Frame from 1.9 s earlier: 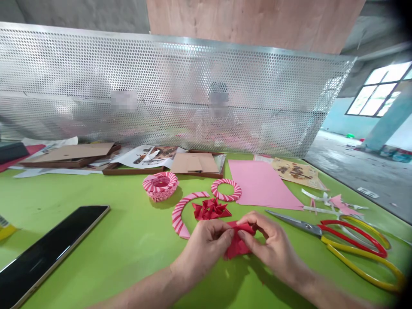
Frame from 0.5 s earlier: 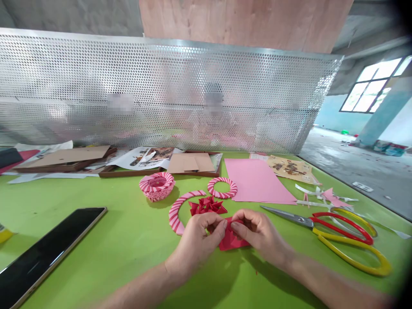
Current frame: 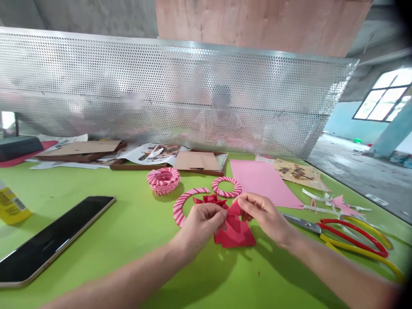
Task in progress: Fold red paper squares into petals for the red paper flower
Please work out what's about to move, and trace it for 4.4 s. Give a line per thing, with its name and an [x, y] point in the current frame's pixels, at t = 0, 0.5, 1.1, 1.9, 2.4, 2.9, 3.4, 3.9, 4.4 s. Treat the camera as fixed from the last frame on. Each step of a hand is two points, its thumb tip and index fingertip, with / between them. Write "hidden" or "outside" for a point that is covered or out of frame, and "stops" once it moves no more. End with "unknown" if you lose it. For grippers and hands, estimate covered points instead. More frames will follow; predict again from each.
small red paper square: [233, 215] [228, 210] [233, 217] [235, 221] [239, 226] stops
left hand: [229, 210]/[226, 229] [227, 213]/[226, 223] [240, 225]/[235, 237] [248, 233]/[239, 242] [239, 233]/[237, 244] [236, 230]/[231, 243] [235, 230]/[232, 246] [234, 223]/[230, 241] [249, 239]/[245, 248]
right hand: [240, 201]/[239, 214] [235, 214]/[236, 221] [240, 215]/[240, 222] [240, 221]/[237, 214] [238, 228]/[240, 236] [238, 226]/[242, 237] [237, 227]/[242, 239] [239, 223]/[243, 236] [239, 223]/[237, 234]

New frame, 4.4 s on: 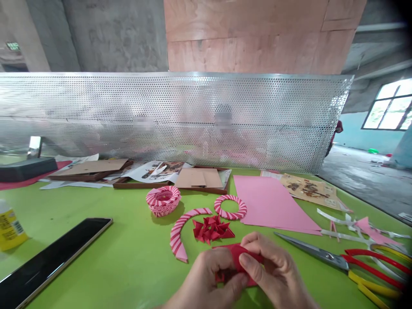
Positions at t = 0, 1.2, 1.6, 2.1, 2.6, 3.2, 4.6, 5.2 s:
small red paper square: [242, 257] [239, 255] [239, 256] [240, 254] [242, 253] [233, 242] [228, 243] [228, 243]
left hand: [256, 278]/[251, 291] [250, 267]/[246, 285] [247, 267]/[242, 283] [245, 272]/[235, 285] [246, 269]/[238, 283] [234, 242]/[230, 263] [234, 241]/[238, 256] [233, 243]/[239, 260]
right hand: [242, 255]/[241, 270] [243, 255]/[244, 268] [243, 254]/[246, 272] [244, 253]/[248, 268] [245, 249]/[248, 266] [255, 232]/[247, 226] [248, 255]/[235, 252] [249, 269]/[238, 267]

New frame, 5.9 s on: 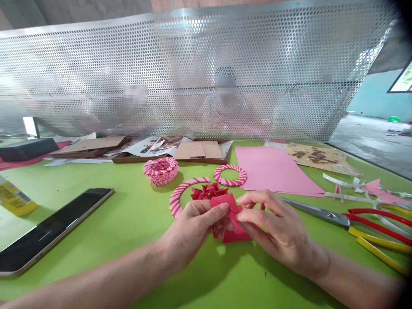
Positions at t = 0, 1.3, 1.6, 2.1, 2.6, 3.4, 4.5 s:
left hand: [229, 206]/[235, 224] [235, 216]/[244, 219] [233, 214]/[247, 216] [235, 211]/[234, 228] [222, 195]/[229, 213] [230, 207]/[234, 225] [232, 210]/[238, 230]
right hand: [246, 222]/[237, 223] [240, 219]/[241, 206] [240, 219]/[239, 205] [238, 224]/[237, 206] [244, 209]/[241, 204] [253, 226]/[241, 227] [240, 214]/[243, 220]

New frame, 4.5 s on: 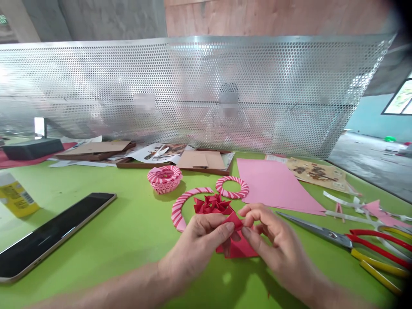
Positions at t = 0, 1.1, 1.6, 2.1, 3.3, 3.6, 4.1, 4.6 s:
small red paper square: [234, 225] [229, 219] [230, 223] [226, 218] [236, 228] [238, 228] [237, 222] [239, 222]
left hand: [237, 223]/[244, 244] [236, 222]/[236, 240] [242, 228]/[243, 239] [233, 217]/[234, 234] [232, 217]/[232, 238] [234, 222]/[228, 243] [233, 218]/[228, 246] [238, 223]/[231, 249]
right hand: [245, 228]/[247, 234] [244, 228]/[245, 235] [241, 228]/[246, 236] [248, 218]/[242, 233] [246, 223]/[252, 240] [246, 223]/[251, 241] [240, 245]/[237, 238] [246, 243]/[239, 241]

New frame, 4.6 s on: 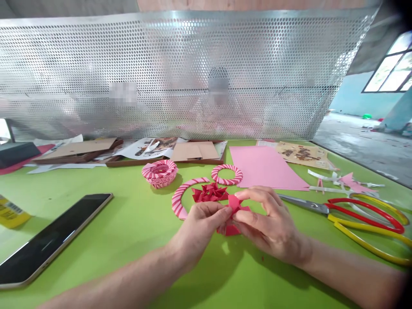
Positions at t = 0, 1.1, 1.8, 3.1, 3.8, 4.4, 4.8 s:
left hand: [234, 206]/[229, 228] [233, 213]/[236, 229] [231, 211]/[228, 223] [233, 214]/[232, 230] [229, 215]/[236, 220] [228, 214]/[236, 215] [230, 218]/[239, 221]
right hand: [241, 222]/[236, 221] [234, 214]/[237, 183] [245, 219]/[238, 210] [238, 216]/[240, 220] [239, 219]/[238, 216] [244, 217]/[243, 208] [245, 206]/[244, 197]

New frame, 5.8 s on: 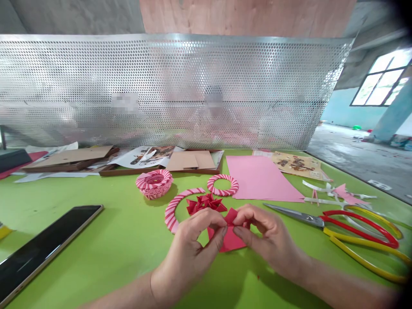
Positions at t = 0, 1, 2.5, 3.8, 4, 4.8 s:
small red paper square: [232, 218] [236, 219] [227, 226] [232, 234] [228, 238] [221, 212]
left hand: [224, 230]/[229, 234] [234, 233]/[230, 232] [229, 225]/[226, 238] [226, 239]/[222, 250] [226, 240]/[223, 253] [222, 209]/[224, 223]
right hand: [236, 230]/[237, 232] [235, 219]/[244, 216] [232, 223]/[228, 231] [233, 230]/[232, 240] [233, 234]/[240, 246] [225, 211]/[224, 216]

